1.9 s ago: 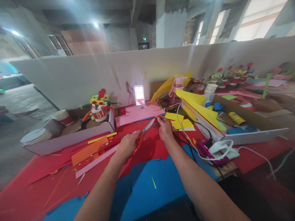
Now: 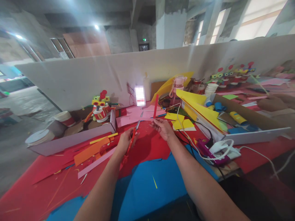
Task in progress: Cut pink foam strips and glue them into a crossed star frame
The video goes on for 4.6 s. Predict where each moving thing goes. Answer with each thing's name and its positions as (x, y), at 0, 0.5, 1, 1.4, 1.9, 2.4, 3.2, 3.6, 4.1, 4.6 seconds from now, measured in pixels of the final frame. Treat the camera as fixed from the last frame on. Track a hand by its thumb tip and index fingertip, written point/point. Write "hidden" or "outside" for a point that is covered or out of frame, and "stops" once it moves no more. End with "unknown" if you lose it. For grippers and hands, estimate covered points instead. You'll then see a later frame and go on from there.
orange-handled scissors: (136, 130) (141, 133) (143, 132) (143, 132) (143, 132) (142, 132) (135, 124) stops
red and pink foam strips: (154, 117) (156, 116) (154, 118) (154, 119) (155, 119) (157, 118) (150, 121) (145, 127) (147, 125) (153, 119)
left hand: (141, 134)/(139, 130) (140, 138)/(143, 133) (140, 139)/(143, 134) (141, 139)/(143, 135) (142, 138)/(143, 137) (139, 138)/(142, 133) (131, 129)/(134, 125) (139, 131)/(140, 124) (136, 132)/(140, 128) (131, 140)/(134, 142)
right hand: (153, 120)/(155, 120) (156, 117)/(158, 117) (155, 118)/(156, 118) (154, 118)/(156, 118) (155, 118)/(157, 118) (156, 118)/(159, 118) (151, 122)/(153, 122) (146, 129)/(147, 128) (148, 127)/(150, 127) (153, 121)/(156, 121)

